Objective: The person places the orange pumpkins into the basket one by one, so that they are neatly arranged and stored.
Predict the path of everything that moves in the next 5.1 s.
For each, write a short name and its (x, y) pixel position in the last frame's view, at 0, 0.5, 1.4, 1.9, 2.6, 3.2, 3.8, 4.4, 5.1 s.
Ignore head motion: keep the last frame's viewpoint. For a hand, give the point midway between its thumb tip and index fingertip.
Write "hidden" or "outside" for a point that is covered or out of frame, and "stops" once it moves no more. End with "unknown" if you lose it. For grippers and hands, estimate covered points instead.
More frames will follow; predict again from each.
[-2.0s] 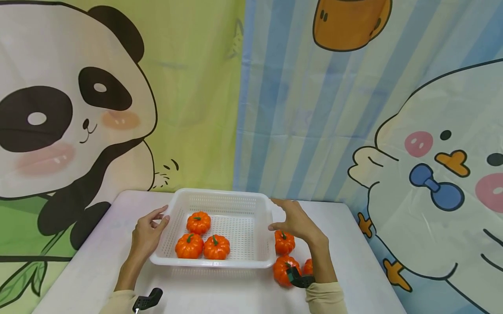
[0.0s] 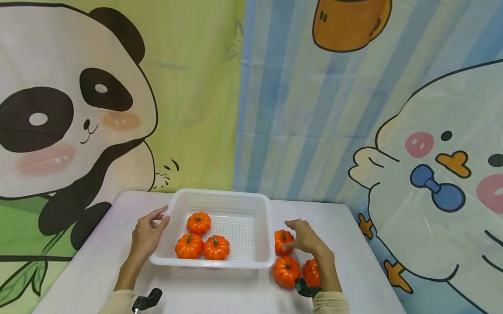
small orange pumpkin: (283, 242) (283, 242) (284, 242) (284, 240) (285, 237) (285, 235) (287, 235) (288, 233) (289, 231)

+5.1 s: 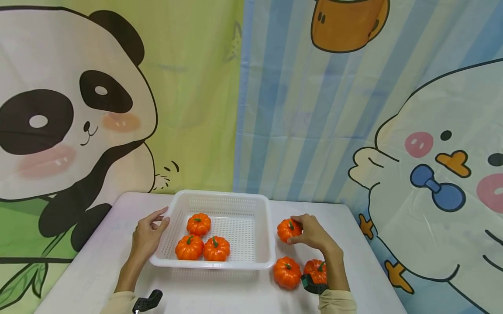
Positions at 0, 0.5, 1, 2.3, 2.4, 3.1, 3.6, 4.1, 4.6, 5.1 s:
small orange pumpkin: (289, 231) (290, 227) (288, 222) (271, 214) (268, 214) (254, 213) (241, 215) (230, 219) (225, 222) (225, 225)
right hand: (287, 232) (287, 228) (285, 224) (266, 219) (263, 218) (250, 214) (237, 220) (227, 221) (222, 223) (222, 227)

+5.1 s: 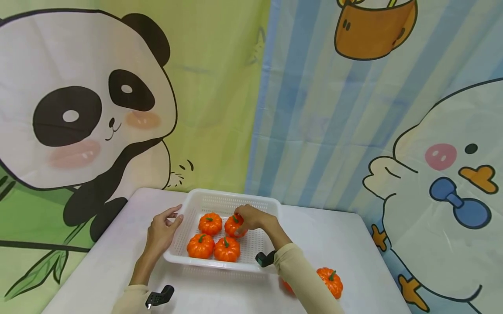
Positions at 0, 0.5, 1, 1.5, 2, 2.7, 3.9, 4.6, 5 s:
right hand: (233, 228) (232, 228) (230, 229) (232, 226) (240, 220) (275, 212) (314, 254) (320, 275) (322, 281)

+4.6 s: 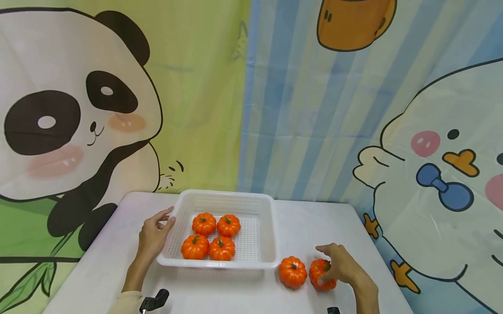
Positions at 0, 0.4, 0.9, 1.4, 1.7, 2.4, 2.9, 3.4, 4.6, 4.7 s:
small orange pumpkin: (322, 275) (322, 275) (323, 273) (323, 269) (324, 267) (321, 257) (318, 250) (314, 243) (294, 228) (291, 228)
right hand: (314, 267) (317, 273) (318, 273) (319, 270) (320, 268) (316, 259) (312, 252) (309, 244) (289, 229) (286, 229)

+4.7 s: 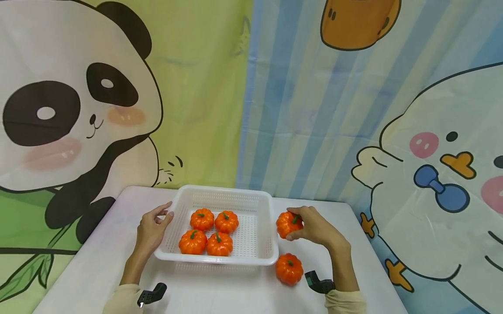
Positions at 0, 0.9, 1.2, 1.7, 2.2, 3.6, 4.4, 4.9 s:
small orange pumpkin: (289, 225) (268, 223) (259, 227) (250, 236) (248, 243) stops
right hand: (284, 226) (263, 225) (253, 229) (246, 239) (244, 246) (240, 249) (247, 240) (269, 229)

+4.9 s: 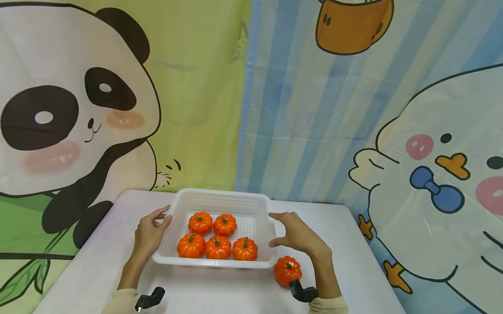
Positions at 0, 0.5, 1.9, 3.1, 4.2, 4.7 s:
small orange pumpkin: (288, 271) (288, 271) (288, 271) (289, 270) (293, 262) (296, 255)
right hand: (267, 232) (283, 238) (286, 269) (284, 270) (289, 264) (291, 258)

